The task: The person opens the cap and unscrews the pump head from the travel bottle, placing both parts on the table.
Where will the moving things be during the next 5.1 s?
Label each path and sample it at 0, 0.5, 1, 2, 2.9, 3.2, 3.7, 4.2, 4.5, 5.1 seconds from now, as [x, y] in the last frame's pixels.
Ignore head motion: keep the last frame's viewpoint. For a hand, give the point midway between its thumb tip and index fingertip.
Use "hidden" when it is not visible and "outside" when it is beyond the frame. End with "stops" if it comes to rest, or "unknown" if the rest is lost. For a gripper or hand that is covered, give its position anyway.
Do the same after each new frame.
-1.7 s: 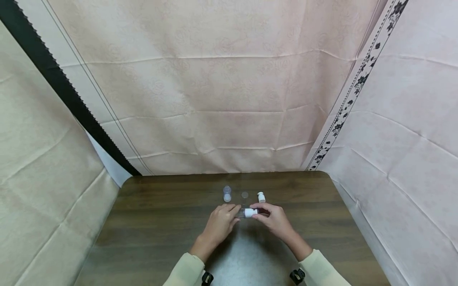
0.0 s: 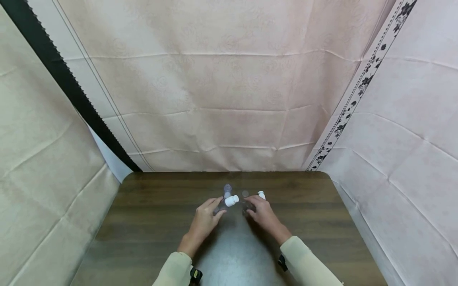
clear travel bottle body: [220, 207] [220, 207] [221, 208] [237, 213] [239, 215] [239, 216] stops
white pump head: [232, 201] [232, 200] [233, 202] [249, 209] [250, 213] [251, 214] stops
left hand: [223, 205] [223, 205] [226, 206] [237, 212] [240, 215] [240, 217] stops
right hand: [244, 205] [240, 209] [244, 207] [246, 209] [247, 213] stops

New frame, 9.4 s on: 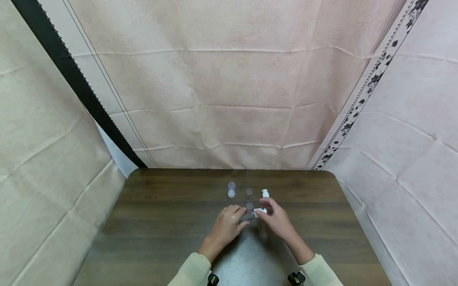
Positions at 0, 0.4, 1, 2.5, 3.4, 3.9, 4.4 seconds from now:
clear travel bottle body: [246, 216] [246, 216] [245, 215] [229, 211] [226, 204] [229, 204] [230, 203]
white pump head: [260, 212] [260, 211] [265, 208] stops
left hand: [246, 216] [247, 216] [245, 216] [229, 211] [228, 202] stops
right hand: [256, 206] [253, 212] [258, 209] [265, 204] [264, 205] stops

